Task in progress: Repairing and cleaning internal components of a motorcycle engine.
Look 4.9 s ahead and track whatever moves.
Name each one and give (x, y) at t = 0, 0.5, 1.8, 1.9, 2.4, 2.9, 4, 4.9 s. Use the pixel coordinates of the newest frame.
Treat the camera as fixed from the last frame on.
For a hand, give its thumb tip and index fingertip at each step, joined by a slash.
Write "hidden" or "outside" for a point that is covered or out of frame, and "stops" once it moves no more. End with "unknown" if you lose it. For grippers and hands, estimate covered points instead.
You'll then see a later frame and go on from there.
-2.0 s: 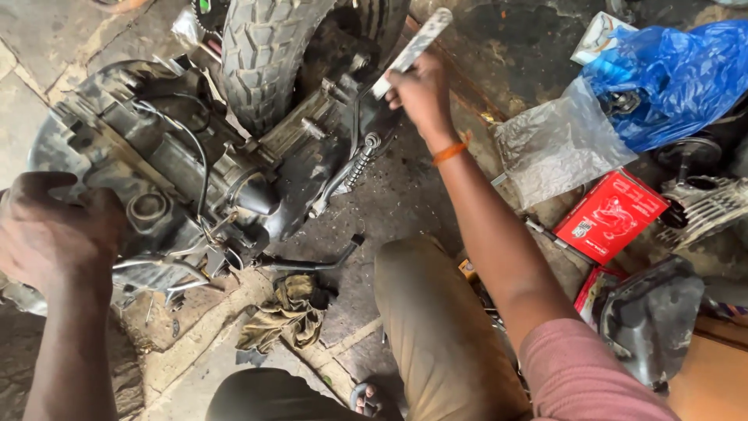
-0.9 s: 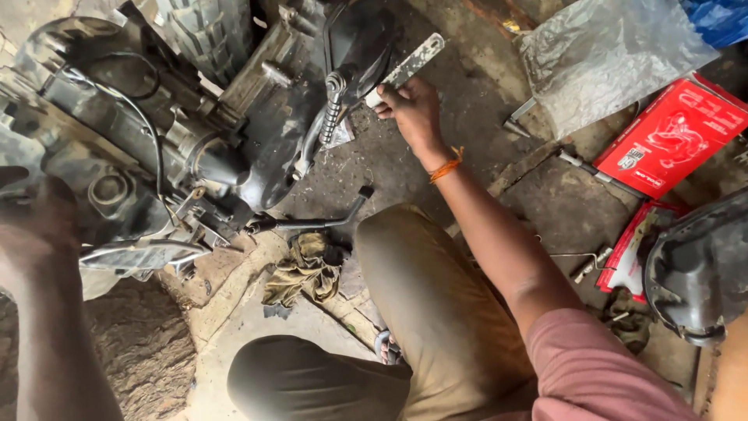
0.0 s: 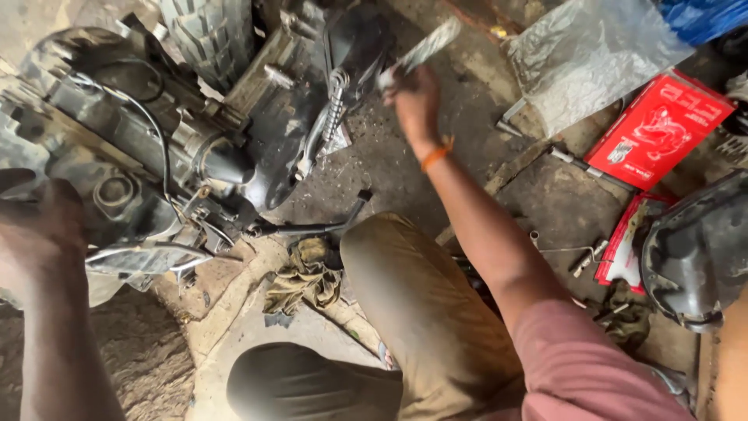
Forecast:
flat metal scraper blade: (421, 53) (435, 37) (403, 98) (403, 95) (424, 69) (415, 96) (375, 112) outside
left hand: (55, 196)/(33, 184) (51, 192)/(30, 183) (73, 206)/(54, 187) (71, 210)/(55, 186) (57, 205)/(40, 186) (60, 197)/(39, 188) (56, 216)/(32, 199) (64, 202)/(31, 198)
right hand: (390, 70)/(391, 70) (408, 53)/(408, 56) (366, 111)/(366, 115) (371, 106)/(374, 111) (397, 86)/(394, 92) (381, 107)/(375, 108) (365, 127)/(363, 122) (351, 11)/(353, 14)

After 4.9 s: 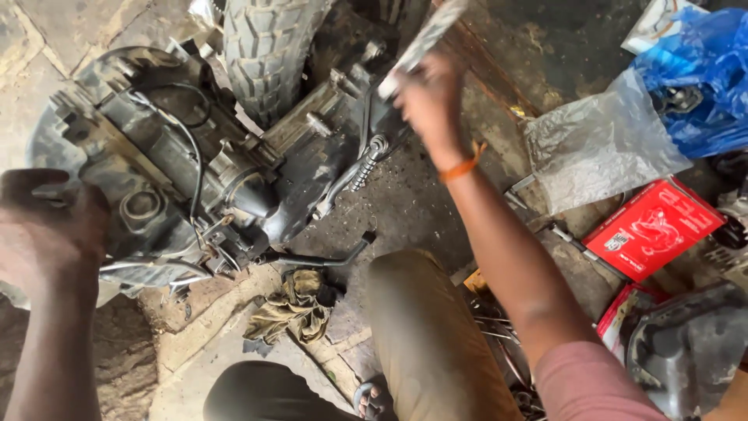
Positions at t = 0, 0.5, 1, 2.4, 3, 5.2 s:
flat metal scraper blade: (423, 44) (449, 80) (426, 222) stops
dirty khaki rag: (290, 311) (290, 311) (259, 323) (91, 188) (156, 162) outside
left hand: (88, 191)/(56, 181) (79, 211)/(42, 210) unknown
right hand: (399, 66)/(400, 69) (443, 105)/(445, 109) (315, 297)/(309, 285) (298, 156)/(260, 126) (311, 129)/(295, 114) (226, 254)/(227, 241)

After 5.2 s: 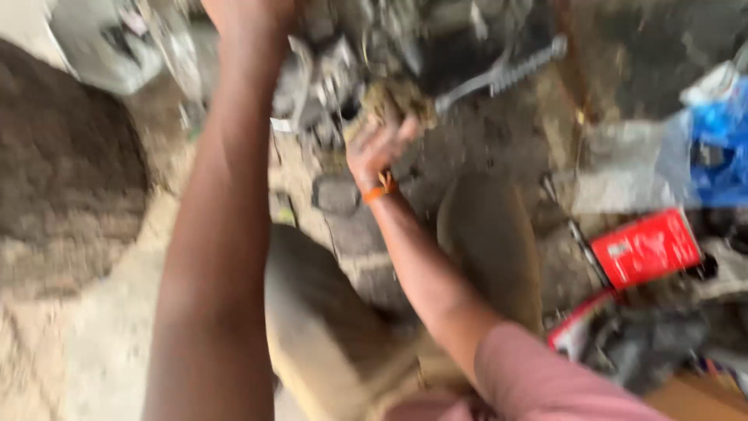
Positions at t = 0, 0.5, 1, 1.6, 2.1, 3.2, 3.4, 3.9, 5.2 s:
dirty khaki rag: (389, 108) (385, 112) (452, 104) (444, 58) (446, 81) (482, 25) (472, 25) outside (528, 27)
right hand: (372, 107)/(384, 93) (381, 103)/(395, 84) (428, 91)/(447, 69) (446, 40)/outside (432, 69)/(435, 45) (481, 39)/(473, 18) (475, 31)/(467, 3) (493, 49)/(492, 29) (480, 56)/(484, 44)

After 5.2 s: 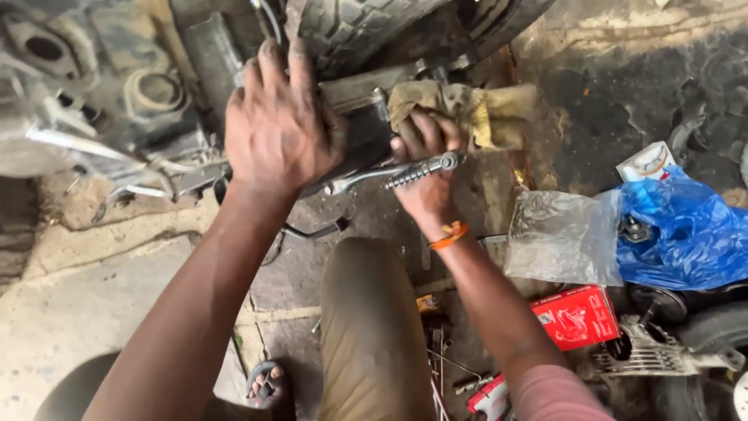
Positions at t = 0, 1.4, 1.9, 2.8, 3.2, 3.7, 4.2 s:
dirty khaki rag: (458, 113) (433, 113) (420, 104) (401, 130) (399, 147) (416, 133) (368, 123)
left hand: (322, 107)/(283, 37) (337, 127)/(281, 42) (339, 126)/(289, 44) (331, 130)/(283, 52) (334, 130)/(281, 54) (330, 132)/(286, 59) (317, 106)/(265, 46)
right hand: (399, 140)/(404, 127) (423, 93)/(434, 90) (403, 37)/(402, 40) (401, 90)/(381, 77) (421, 106)/(410, 97) (425, 90)/(418, 85) (361, 101)/(349, 80)

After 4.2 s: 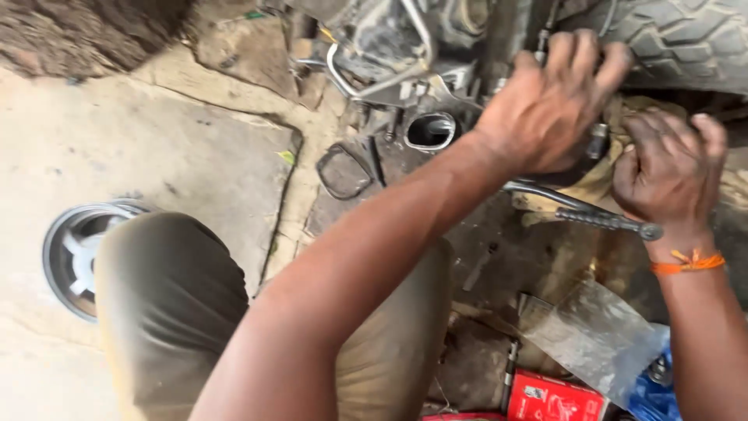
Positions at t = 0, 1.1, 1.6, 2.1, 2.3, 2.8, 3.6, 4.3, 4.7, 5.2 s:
dirty khaki rag: (608, 158) (596, 159) (596, 163) (595, 167) (571, 178) (590, 170) (618, 171) (611, 160) (603, 159) (605, 164)
left hand: (577, 110)/(614, 34) (578, 127)/(614, 46) (594, 110)/(617, 54) (591, 114)/(614, 60) (589, 117)/(619, 68) (567, 109)/(599, 54) (574, 109)/(602, 54) (574, 114)/(605, 56) (569, 117)/(591, 74) (574, 113)/(584, 75)
right hand: (626, 137)/(630, 114) (628, 143)/(621, 118) (613, 126)/(620, 128) (620, 157)/(612, 130) (609, 160)/(607, 137) (615, 161)/(609, 123) (579, 145)/(570, 129) (599, 181)/(607, 167) (608, 134)/(627, 145) (649, 138)/(645, 137)

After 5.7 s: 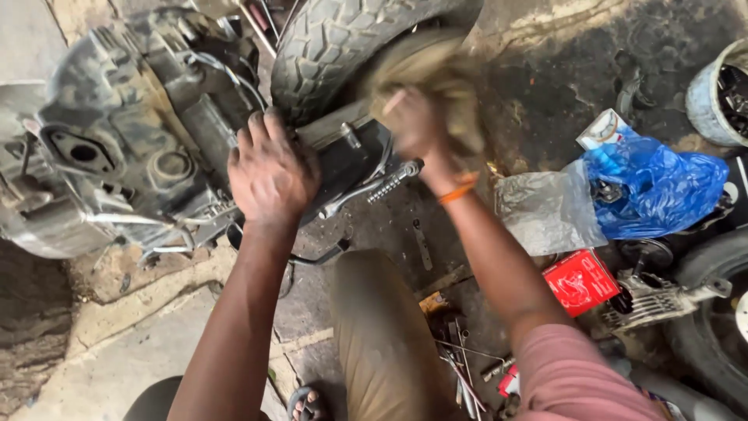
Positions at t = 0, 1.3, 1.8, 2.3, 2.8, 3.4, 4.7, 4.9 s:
dirty khaki rag: (430, 84) (400, 65) (406, 70) (412, 64) (426, 46) (443, 34) (433, 72) (429, 91)
left hand: (300, 144)/(270, 112) (300, 142)/(277, 117) (303, 139)/(281, 112) (304, 145)/(282, 113) (309, 149)/(284, 114) (318, 146)/(299, 124) (311, 155)/(295, 129) (308, 153)/(292, 130)
right hand: (443, 87)/(448, 69) (405, 70)/(395, 62) (415, 59)/(410, 55) (402, 68)/(425, 58) (401, 61)/(412, 50) (438, 55)/(432, 42) (439, 87)/(434, 91) (432, 100)/(424, 99)

